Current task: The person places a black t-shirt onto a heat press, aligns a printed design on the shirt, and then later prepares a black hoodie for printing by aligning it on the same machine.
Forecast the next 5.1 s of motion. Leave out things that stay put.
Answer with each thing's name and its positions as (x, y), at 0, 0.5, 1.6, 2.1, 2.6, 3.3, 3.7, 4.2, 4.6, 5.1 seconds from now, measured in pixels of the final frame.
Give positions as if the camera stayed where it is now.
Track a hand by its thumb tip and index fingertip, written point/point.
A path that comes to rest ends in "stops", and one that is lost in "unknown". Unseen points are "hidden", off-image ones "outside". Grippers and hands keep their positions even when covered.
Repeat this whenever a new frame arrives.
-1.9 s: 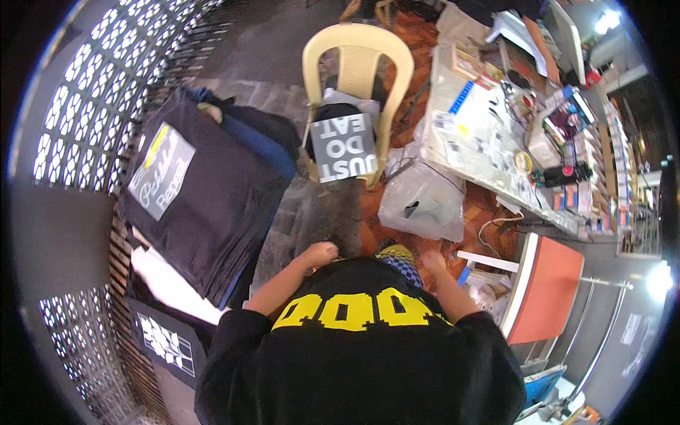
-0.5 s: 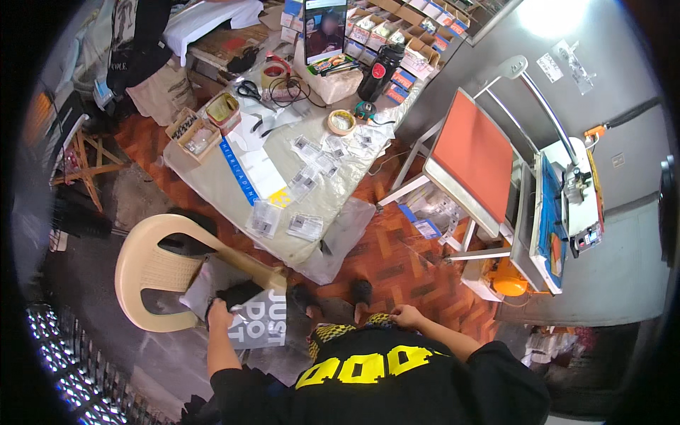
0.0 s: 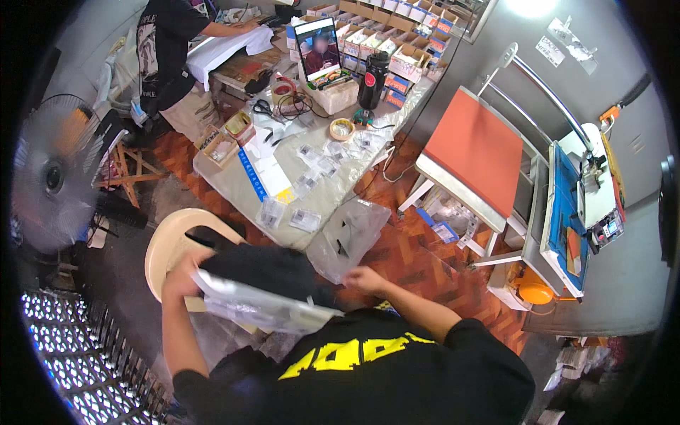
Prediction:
black hoodie: (266, 272) (438, 281) (463, 234) (475, 241) (475, 253) (484, 247) (486, 230) (517, 208) (508, 207) (499, 217)
"JUST DO EAT" transfer sheet: (266, 302) (426, 225) (316, 154) stops
left hand: (217, 276)/(223, 263) (380, 217)/(362, 185) (413, 225)/(418, 213) (434, 212)/(435, 212) (497, 235)/(507, 232) (455, 254)/(469, 224) (425, 189)/(430, 178) (449, 133)/(465, 121) (444, 149)/(449, 143) (448, 129)/(453, 125)
right hand: (344, 282)/(342, 281) (416, 225)/(409, 221) (468, 253)/(472, 248) (483, 259)/(489, 254) (475, 255)/(478, 240) (484, 238)/(488, 229) (523, 251)/(526, 240) (542, 244)/(540, 236) (526, 211)/(525, 199) (515, 224)/(519, 221)

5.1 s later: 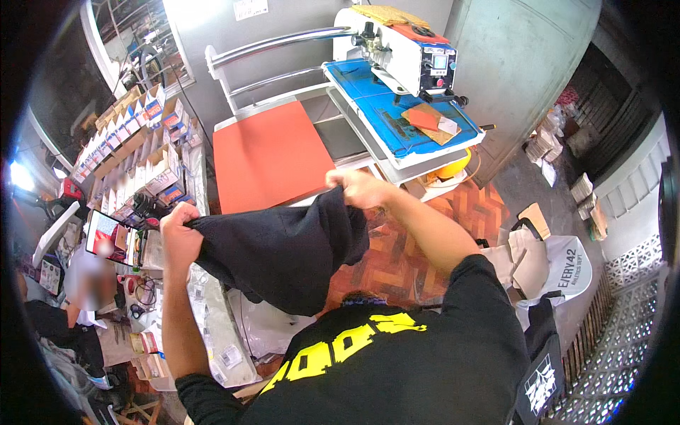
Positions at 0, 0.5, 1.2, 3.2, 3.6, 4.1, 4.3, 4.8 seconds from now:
black hoodie: (285, 253) (281, 226) (288, 235) (294, 228) stops
brown cork board: (433, 125) (433, 125) (433, 125) (433, 125) (416, 135) (320, 118) (271, 158) (269, 167)
small red rubber pad: (422, 119) (422, 119) (422, 119) (422, 119) (412, 129) (308, 114) (259, 159) (260, 169)
small translucent label transfer: (448, 125) (448, 125) (448, 125) (433, 135) (431, 136) (436, 125) stops
left hand: (197, 225)/(193, 221) (175, 226)/(178, 212) (183, 219)/(185, 208) (378, 136)/(377, 122) (408, 130)/(397, 118) (299, 119)/(297, 115) (254, 169)/(243, 155) (261, 182)/(248, 172)
right hand: (333, 201)/(332, 195) (361, 156)/(353, 148) (366, 158)/(357, 156) (432, 135)/(442, 131) (433, 140)/(448, 132) (432, 122)/(442, 117) (340, 141)/(344, 136) (280, 163)/(280, 150)

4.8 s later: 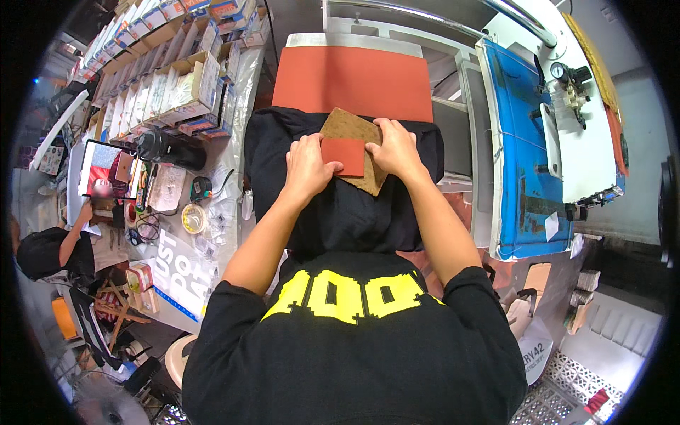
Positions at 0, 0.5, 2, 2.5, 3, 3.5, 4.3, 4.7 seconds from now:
black hoodie: (345, 212) (345, 212) (345, 212) (338, 193) (329, 204) (343, 195) (344, 189) (350, 188)
brown cork board: (355, 152) (362, 157) (352, 129) (374, 64) (379, 100) stops
small red rubber pad: (343, 157) (347, 131) (330, 126) (352, 66) (353, 92) (349, 112) (355, 107) (354, 105)
left hand: (335, 160)/(321, 137) (334, 118)/(337, 108) (321, 122)/(320, 107) (346, 69)/(354, 53) (351, 94)/(362, 84) (333, 124)/(343, 102) (326, 111)/(325, 101) (286, 143)/(294, 125)
right hand: (370, 145)/(378, 122) (382, 138)/(373, 128) (375, 111)/(372, 101) (384, 165)/(384, 158) (401, 197)/(396, 189) (393, 157)/(392, 148) (389, 138)/(396, 131) (432, 145)/(433, 136)

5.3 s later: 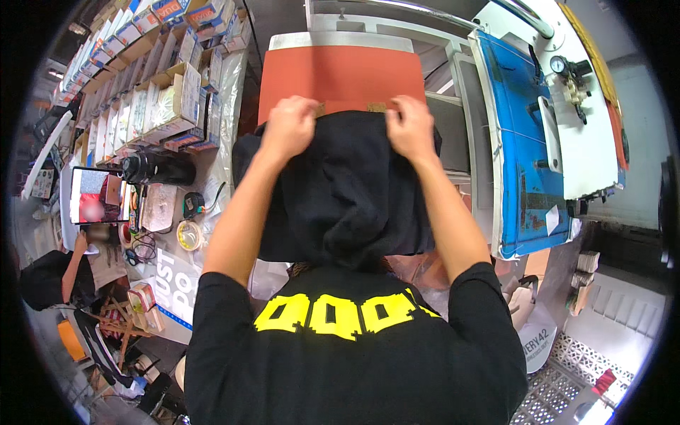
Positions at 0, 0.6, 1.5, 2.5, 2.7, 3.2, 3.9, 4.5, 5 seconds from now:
black hoodie: (342, 186) (340, 182) (337, 169) (341, 154) stops
left hand: (311, 112)/(313, 104) (329, 119)/(322, 119) (368, 237)/(387, 207) (337, 90)/(334, 84) (329, 101)/(334, 97) (325, 107)/(332, 99) (354, 99)/(354, 93) (354, 96)/(347, 93) (339, 78)/(335, 79)
right hand: (392, 111)/(397, 103) (369, 118)/(372, 115) (359, 220)/(358, 216) (336, 114)/(341, 109) (350, 125)/(346, 102) (356, 113)/(353, 103) (363, 125)/(367, 111) (362, 125)/(365, 112) (363, 129)/(359, 115)

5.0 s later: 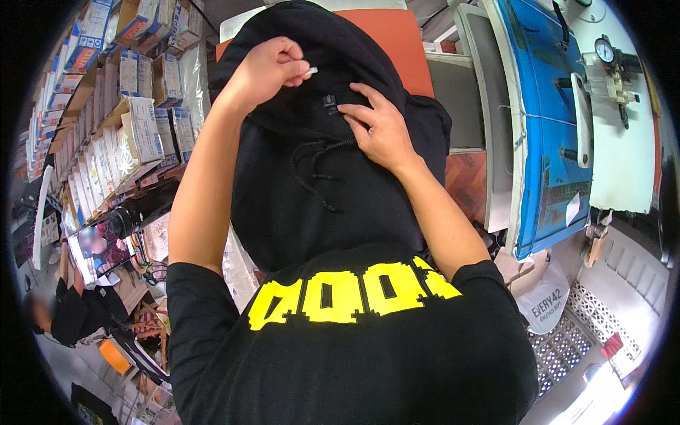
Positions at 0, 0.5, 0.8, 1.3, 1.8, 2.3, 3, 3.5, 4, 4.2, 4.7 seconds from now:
black hoodie: (331, 159) (329, 158) (328, 160) (330, 160) (330, 150) (328, 142) (331, 143) (326, 136) (328, 147) stops
tiny white size tag: (311, 71) (320, 82) (321, 81) (317, 82) stops
left hand: (308, 65)/(303, 65) (317, 79)/(310, 72) (317, 76)/(313, 69) (319, 75)/(303, 63) (293, 98)/(294, 94) (265, 79)/(253, 55) (258, 82)/(246, 68) (248, 68)/(241, 63) (266, 107)/(261, 98) (274, 91)/(268, 79) (280, 100)/(272, 80)
right hand: (351, 121)/(343, 105) (347, 118)/(333, 88) (346, 117)/(334, 88) (349, 115)/(340, 84) (369, 90)/(365, 86) (365, 91)/(360, 84) (379, 87)/(392, 62) (376, 80)/(386, 53) (370, 87)/(382, 55) (369, 85)/(381, 54) (358, 85)/(367, 49)

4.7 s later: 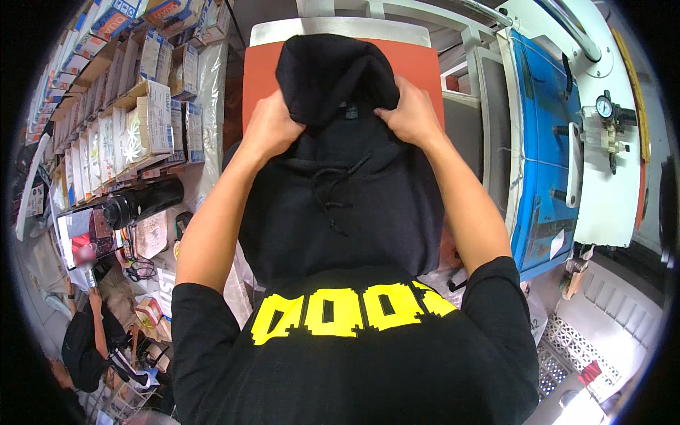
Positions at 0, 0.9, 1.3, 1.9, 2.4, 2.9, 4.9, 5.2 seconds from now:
black hoodie: (340, 170) (342, 180) (341, 180) (342, 177) (340, 178) (344, 180) (324, 159) (307, 155)
left hand: (302, 116)/(297, 94) (336, 160)/(334, 115) (336, 162)/(329, 112) (332, 167)/(319, 137) (326, 170)/(325, 165) (337, 162)/(331, 112) (250, 250)/(248, 237) (284, 275)/(277, 265)
right hand: (377, 114)/(390, 80) (357, 161)/(368, 115) (363, 163)/(369, 113) (371, 164)/(377, 124) (351, 163)/(350, 147) (371, 160)/(382, 126) (351, 124)/(358, 99) (339, 111)/(348, 88)

